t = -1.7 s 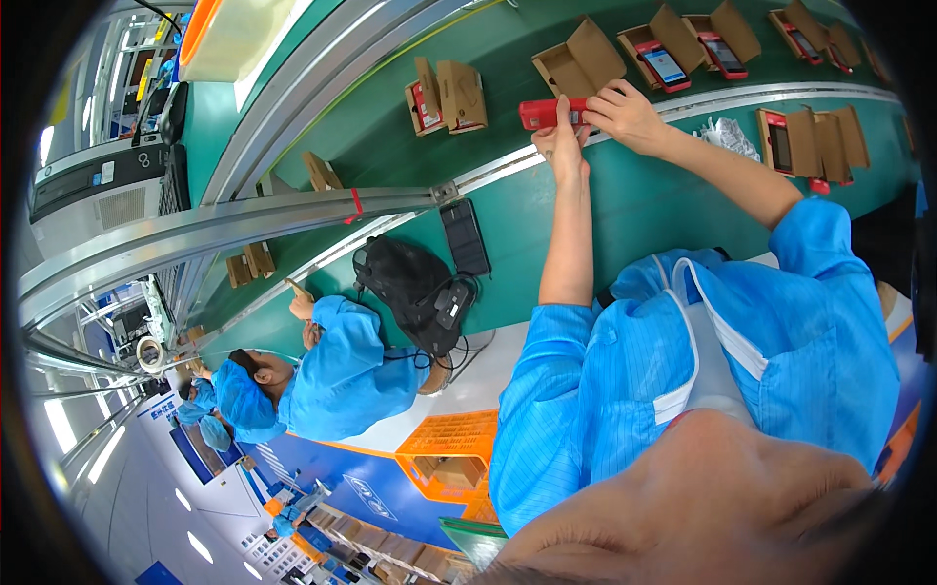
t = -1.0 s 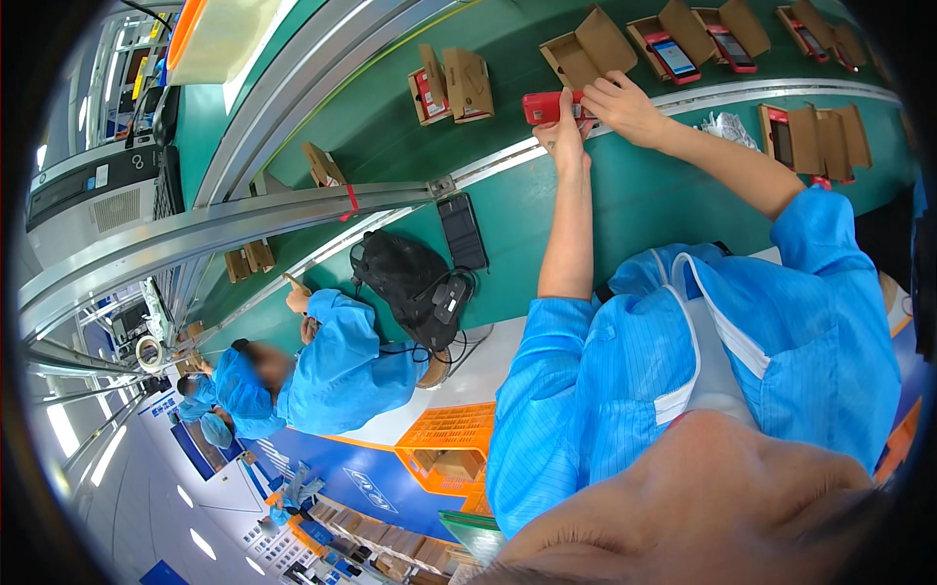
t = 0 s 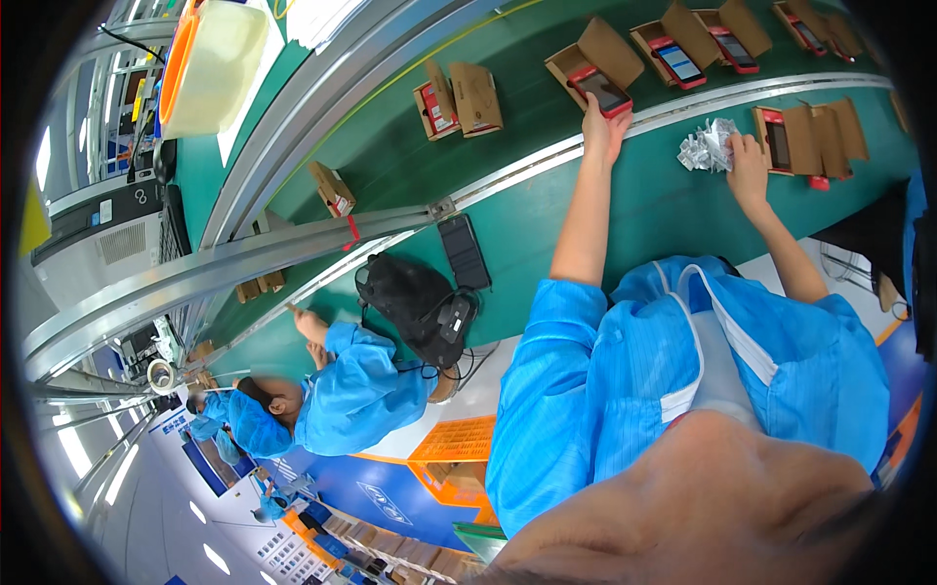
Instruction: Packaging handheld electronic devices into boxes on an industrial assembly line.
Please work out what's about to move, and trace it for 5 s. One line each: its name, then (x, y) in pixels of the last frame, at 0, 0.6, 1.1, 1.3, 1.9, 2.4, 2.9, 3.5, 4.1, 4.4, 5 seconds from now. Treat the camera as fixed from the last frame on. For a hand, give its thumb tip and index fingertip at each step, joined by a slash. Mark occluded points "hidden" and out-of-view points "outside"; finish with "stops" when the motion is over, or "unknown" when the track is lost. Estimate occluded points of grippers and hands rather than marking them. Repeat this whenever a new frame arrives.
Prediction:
red handheld device: (600, 92) (652, 88) stops
red handheld device: hidden hidden (505, 85) (507, 97) (514, 139) (555, 131) (568, 130) (589, 98) (613, 88) stops
red handheld device: (436, 108) (413, 107) (426, 114) (446, 124) (446, 124) (446, 124) (446, 124) (446, 124) (455, 114) (468, 126) (502, 157)
brown cardboard box: (476, 98) (476, 98) (511, 77) (500, 80) (561, 88) (574, 77) stops
brown cardboard box: (436, 102) (412, 110) (428, 111) (448, 119) (448, 119) (448, 119) (448, 119) (448, 119) (459, 107) (450, 156) (518, 95)
left hand: (582, 93)/(604, 90) (450, 101)/(431, 98) (442, 139)/(431, 129) (514, 110)/(503, 97) (496, 147)/(511, 123) (550, 119)/(565, 124) (560, 118)/(578, 129) (568, 102)/(586, 102) (464, 149)/(461, 143) (471, 160)/(473, 141) (501, 144)/(513, 140)
right hand: (733, 157)/(734, 142) (531, 137)/(528, 106) (536, 85)/(532, 74) (534, 99)/(527, 75) (588, 106)/(589, 98) (605, 140)/(601, 129) (623, 170)/(617, 162) (737, 152)/(741, 136) (478, 116)/(484, 98) (495, 159)/(476, 144) (571, 125)/(568, 115)

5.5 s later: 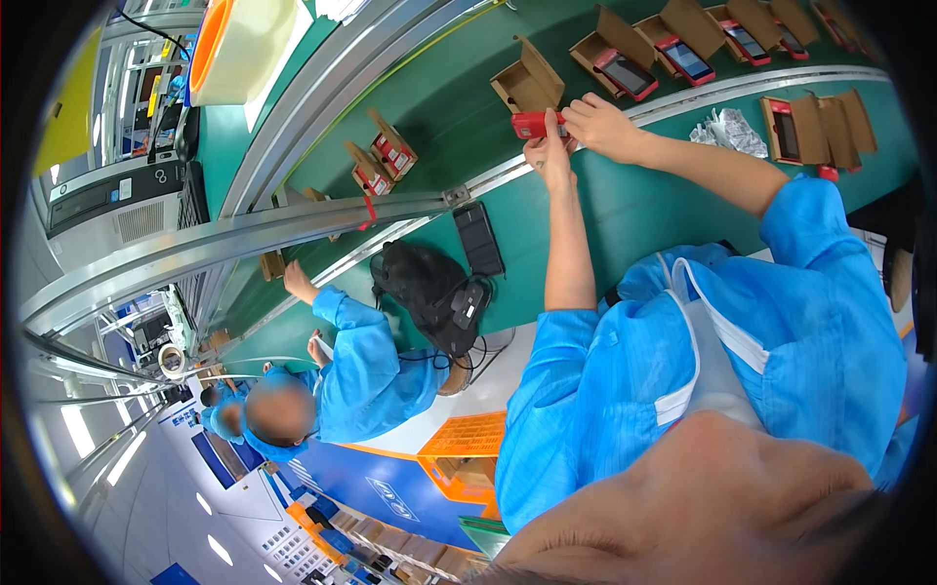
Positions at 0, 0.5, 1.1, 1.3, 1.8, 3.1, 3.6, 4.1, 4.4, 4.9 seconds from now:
red handheld device: (625, 75) (625, 75) (648, 60) (615, 61) (636, 105) (645, 104) (677, 54) stops
red handheld device: (539, 124) (548, 97) (588, 69) stops
left hand: (548, 113)/(557, 122) (526, 95)/(557, 83) (602, 126)/(611, 128) (624, 110)/(628, 108) (632, 99)/(622, 90) (627, 102)/(638, 97) (612, 156)/(609, 156) (698, 157)/(698, 155) (680, 202)/(681, 197) (581, 239)/(582, 233)
right hand: (581, 133)/(577, 126) (722, 96)/(726, 93) (657, 67)/(656, 84) (672, 75)/(666, 87) (672, 110)/(662, 119) (671, 105)/(660, 107) (705, 123)/(700, 127) (813, 139)/(814, 140) (814, 175)/(819, 172) (693, 181)/(706, 160)

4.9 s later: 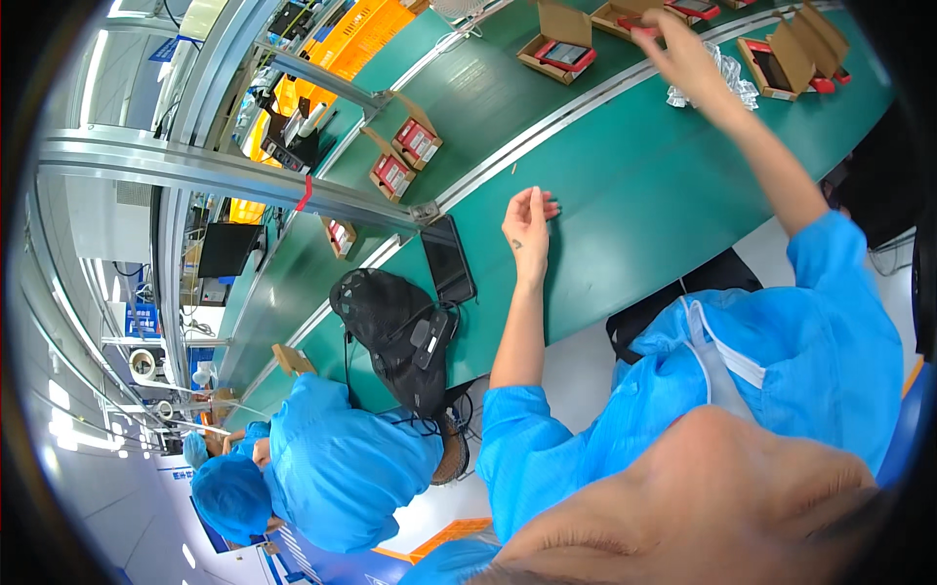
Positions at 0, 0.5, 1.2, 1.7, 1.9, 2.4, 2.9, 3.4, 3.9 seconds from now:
red handheld device: (638, 26) (646, 13) outside (591, 77) (596, 83) (598, 83) (602, 74) outside outside
left hand: (536, 191)/(540, 190) (544, 176)/(547, 178) (551, 156)/(552, 154) (603, 81)/(578, 55) (608, 89)/(581, 63) (613, 89)/(586, 62) (616, 82)/(591, 54) (598, 44)/(569, 24) (537, 90)/(526, 85)
right hand: (637, 35)/(645, 17) (661, 20)/(667, 3) (668, 5)/outside (633, 82)/(617, 48) (638, 91)/(621, 55) (643, 91)/(623, 53) (644, 84)/(629, 45) outside outside

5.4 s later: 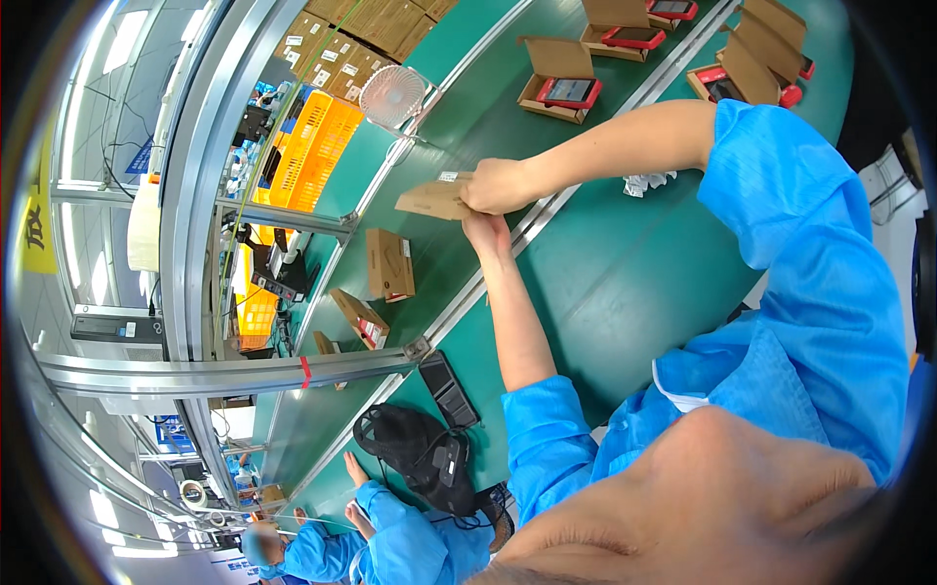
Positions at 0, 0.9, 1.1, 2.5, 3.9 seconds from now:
red handheld device: hidden (442, 294) (453, 299) (500, 391) (525, 228)
red handheld device: (395, 297) hidden hidden hidden (424, 291)
brown cardboard box: (441, 197) (502, 245) stops
brown cardboard box: (389, 265) (389, 265) (389, 265) (389, 265) (425, 253)
left hand: (465, 193)/(467, 179) (444, 276)/(453, 260) (459, 270)/(464, 265) (496, 376)/(520, 361) (469, 340)/(475, 325)
right hand: (489, 206)/(489, 200) (520, 202)/(516, 185) (519, 244)/(506, 232) (694, 169)/(678, 148) (427, 282)/(440, 251)

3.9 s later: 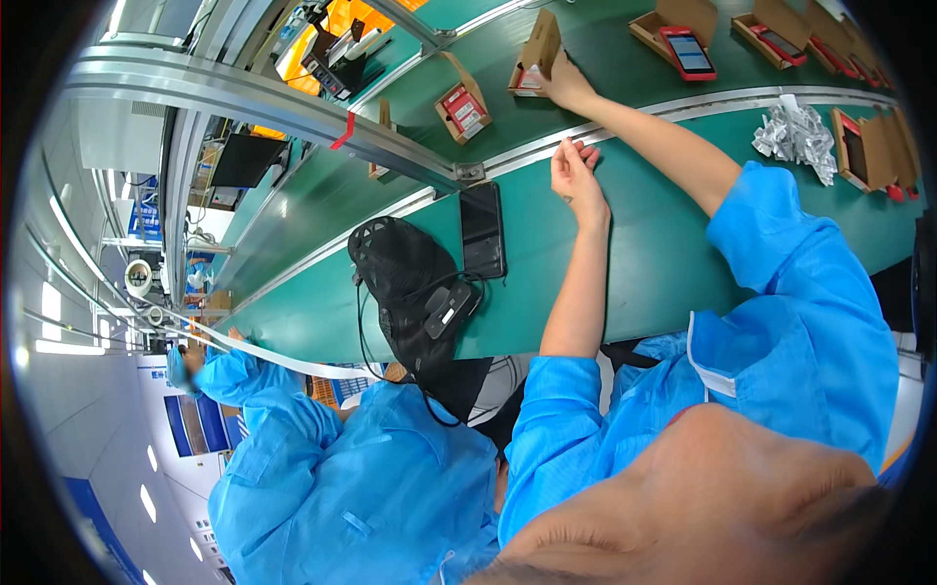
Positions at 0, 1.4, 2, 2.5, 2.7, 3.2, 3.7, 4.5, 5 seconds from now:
red handheld device: (530, 80) (580, 185) (598, 163) (663, 185) (677, 185) (643, 70) (679, 67) stops
red handheld device: (463, 111) (463, 111) (463, 111) (463, 111) (463, 111) (463, 111) (523, 91) (580, 162) (575, 159)
brown cardboard box: (536, 58) (664, 61) stops
brown cardboard box: (463, 102) (463, 102) (463, 102) (463, 102) (463, 102) (463, 102) (521, 82) (525, 141) (590, 72)
left hand: (566, 144)/(573, 137) (573, 143)/(573, 149) (540, 145)/(564, 133) (586, 152)/(608, 131) (601, 151)/(621, 134) (578, 142)/(591, 134) (543, 153)/(536, 144) (540, 152)/(545, 125) (525, 159)/(550, 134)
right hand: (534, 77)/(559, 60) (617, 166)/(610, 159) (749, 99)/(747, 93) (786, 104)/(793, 80) (675, 155)/(661, 170) (636, 71)/(628, 85) (530, 76)/(534, 72) (572, 155)/(545, 138) (611, 62)/(613, 58)

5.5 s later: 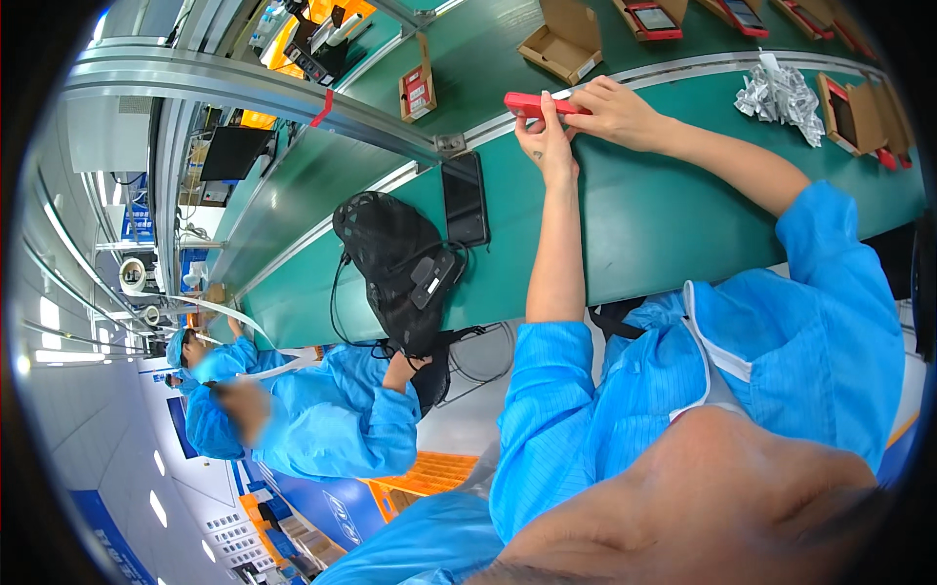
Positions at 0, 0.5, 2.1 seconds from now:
red handheld device: (548, 107) (585, 82) hidden
left hand: (544, 95)/(530, 103) (506, 103)/(533, 94) (565, 229)/(572, 226)
right hand: (585, 125)/(579, 118) (731, 61)/(727, 51) (492, 155)/(479, 150)

